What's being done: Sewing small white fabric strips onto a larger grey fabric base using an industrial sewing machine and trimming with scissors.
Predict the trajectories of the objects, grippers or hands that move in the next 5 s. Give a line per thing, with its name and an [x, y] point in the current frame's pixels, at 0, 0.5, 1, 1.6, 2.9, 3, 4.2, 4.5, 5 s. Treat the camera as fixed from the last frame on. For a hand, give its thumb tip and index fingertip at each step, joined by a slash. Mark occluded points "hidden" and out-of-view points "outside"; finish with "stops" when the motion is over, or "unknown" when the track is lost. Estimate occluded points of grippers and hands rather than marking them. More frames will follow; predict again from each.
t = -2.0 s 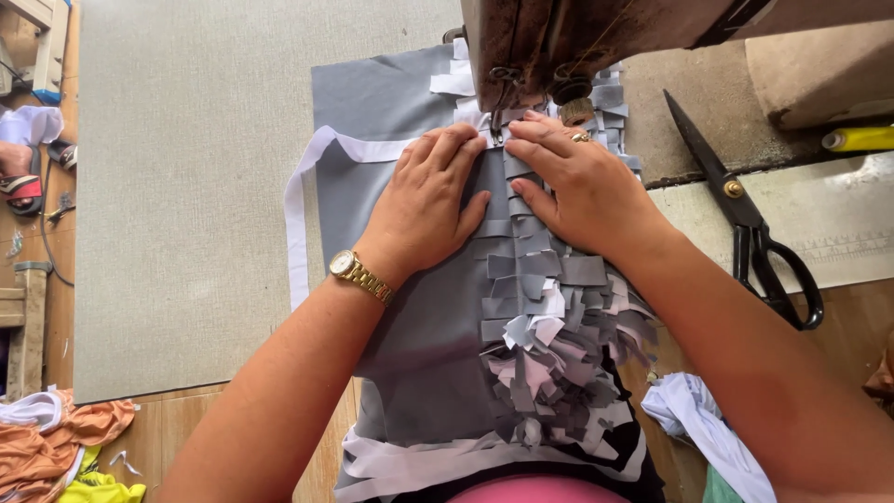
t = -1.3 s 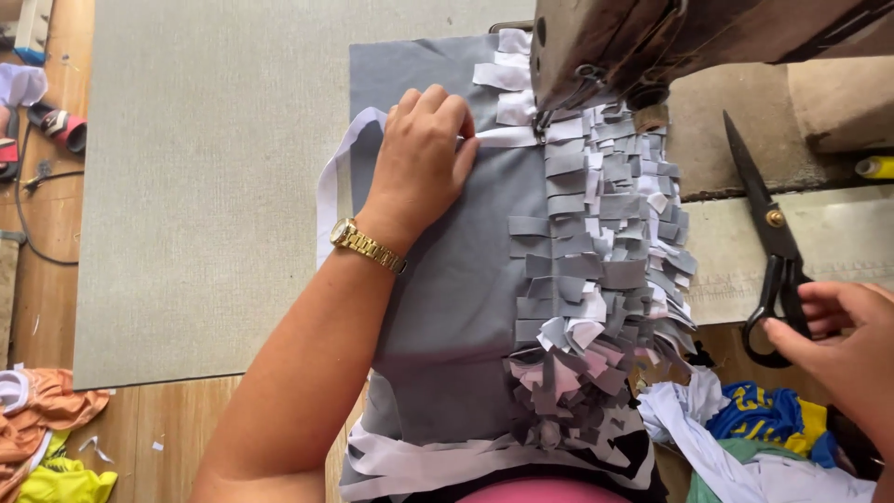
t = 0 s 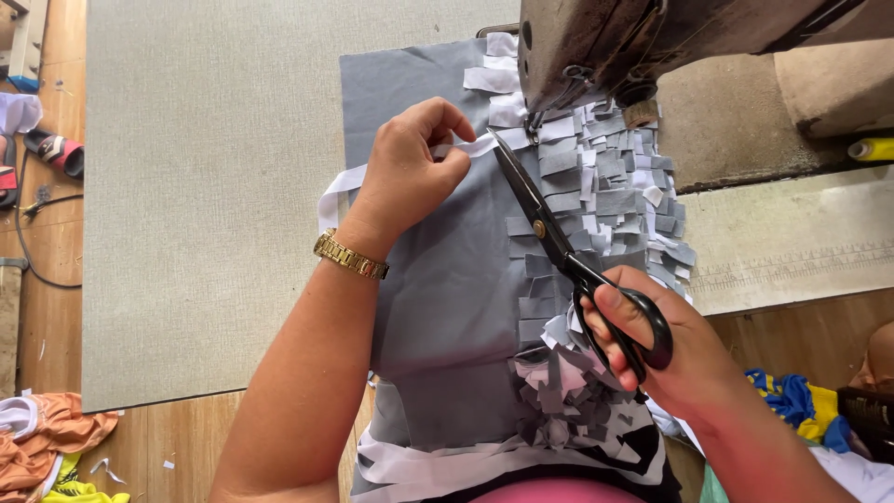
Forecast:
black tailor scissors: [552, 243] [556, 246] [776, 226] [762, 183] stops
long white fabric strip: [352, 179] [350, 179] [362, 199] [357, 198] [429, 140] [426, 141] [368, 171] [373, 175] [402, 187]
left hand: [450, 155]/[468, 147] [447, 158]/[467, 146] [482, 178]/[503, 162] [462, 177]/[480, 150] [438, 145]/[457, 133] [429, 146]/[450, 135] [482, 146]/[474, 155] [476, 151]/[469, 149] [517, 190]/[533, 164]
right hand: [597, 285]/[588, 308] [613, 295]/[605, 313] [751, 283]/[792, 273] [571, 254]/[566, 185] [563, 146]/[579, 142] [559, 145]/[576, 141] [568, 139]/[574, 151] [567, 141]/[576, 152] [573, 136]/[576, 164]

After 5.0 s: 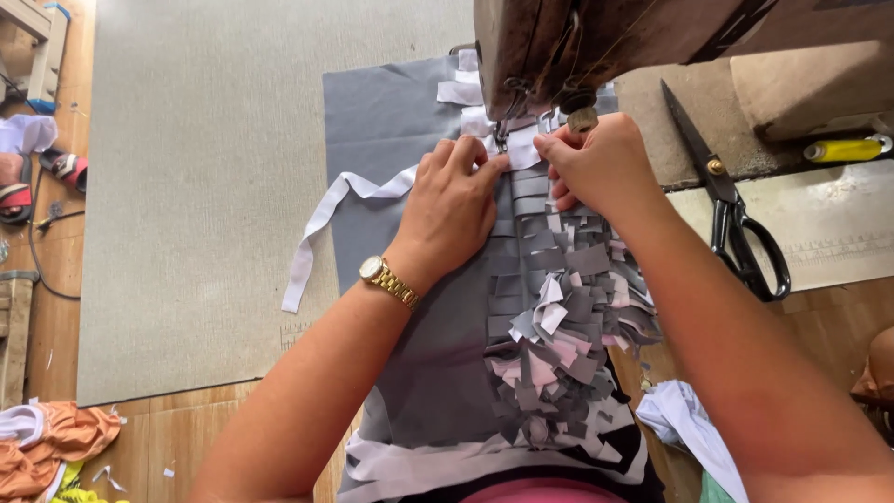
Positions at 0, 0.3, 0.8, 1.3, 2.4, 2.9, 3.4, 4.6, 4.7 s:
black tailor scissors: [721, 183] [721, 183] [721, 183] [721, 183] [721, 183] [721, 183] [676, 258] [651, 255] [695, 240]
long white fabric strip: [380, 190] [379, 188] [373, 192] [373, 189] [366, 173] [327, 190] [321, 192] [328, 185] [341, 183]
grey fabric base with sewn strips: [489, 249] [489, 249] [489, 250] [490, 247] [491, 237] [485, 230] stops
left hand: [488, 191]/[502, 167] [487, 198]/[507, 164] [479, 209]/[496, 168] [479, 209]/[493, 164] [478, 196]/[489, 146] [422, 159]/[410, 156] [415, 152]/[414, 132] [420, 167]/[434, 155] [436, 177]/[447, 168]
right hand: [539, 140]/[543, 167] [541, 160]/[535, 149] [525, 196]/[521, 167] [530, 191]/[521, 169] [540, 169]/[522, 148] [730, 286]/[752, 246] [757, 353]/[719, 314] [685, 330]/[693, 306] [707, 311]/[728, 294]

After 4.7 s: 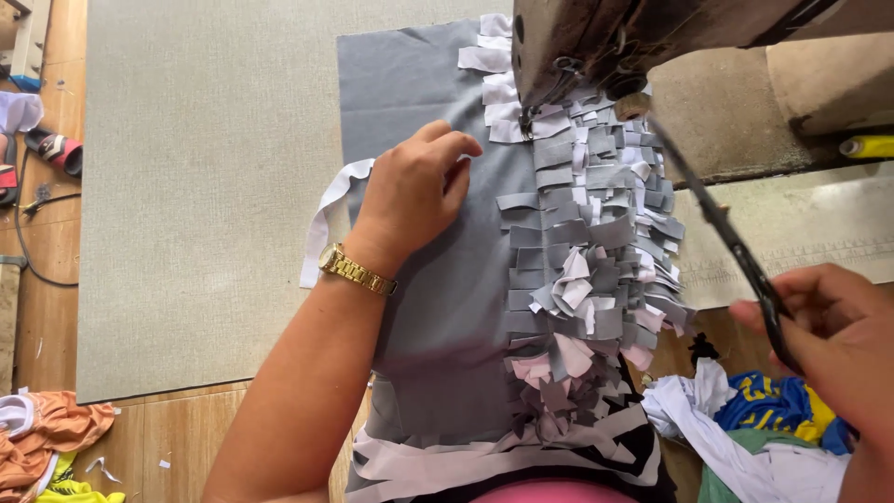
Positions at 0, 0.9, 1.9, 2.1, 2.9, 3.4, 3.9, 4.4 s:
black tailor scissors: [729, 235] [739, 172] stops
long white fabric strip: [360, 169] [356, 208] [455, 147] [458, 151] [425, 174] [418, 176] stops
left hand: [460, 164]/[473, 155] [506, 185]/[522, 176] [442, 120]/[457, 121] [444, 131]/[461, 130] [519, 183]/[534, 159] [506, 186]/[521, 161] [508, 183]/[520, 155] [505, 179]/[516, 151]
right hand: [739, 309]/[761, 292] [548, 224]/[524, 166] [563, 143]/[570, 137] [564, 141]/[572, 144] [564, 158]/[562, 142] [563, 171]/[544, 153] [559, 160]/[546, 152] [565, 158]/[551, 145]

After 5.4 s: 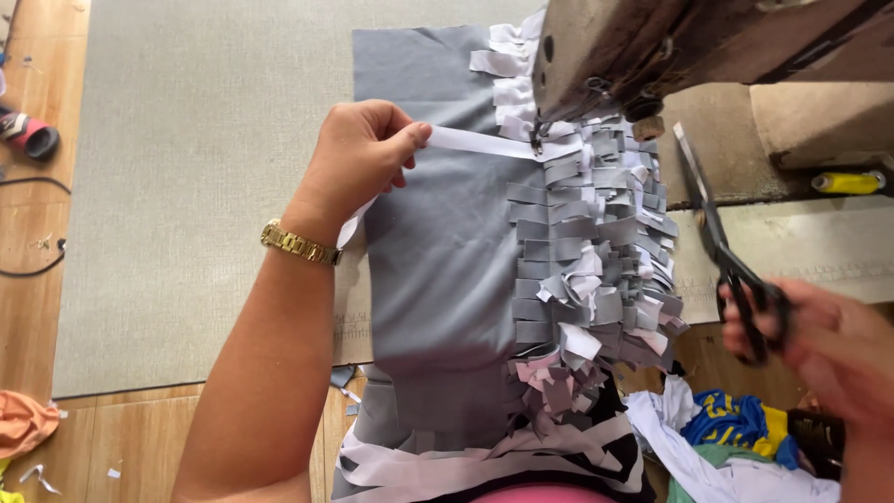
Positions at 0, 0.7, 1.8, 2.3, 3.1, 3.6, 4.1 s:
black tailor scissors: [715, 240] [563, 236] [756, 205] [769, 203] stops
long white fabric strip: [436, 136] [445, 138] hidden [515, 207] [500, 168] [547, 167] [547, 161]
grey fabric base with sewn strips: [514, 226] [514, 226] [514, 226] [514, 226] [514, 226] [531, 237] [535, 230]
left hand: [430, 130]/[415, 156] [431, 132]/[425, 154] [488, 172]/[474, 184] [532, 196]/[514, 216] [485, 170]/[471, 160] [521, 211]/[537, 177] [523, 199]/[538, 166]
right hand: [757, 328]/[731, 295] [636, 267]/[598, 311] [749, 280]/[775, 254] [532, 234]/[523, 194] [560, 169]/[578, 169] [566, 205]/[562, 178] [560, 196]/[560, 164]

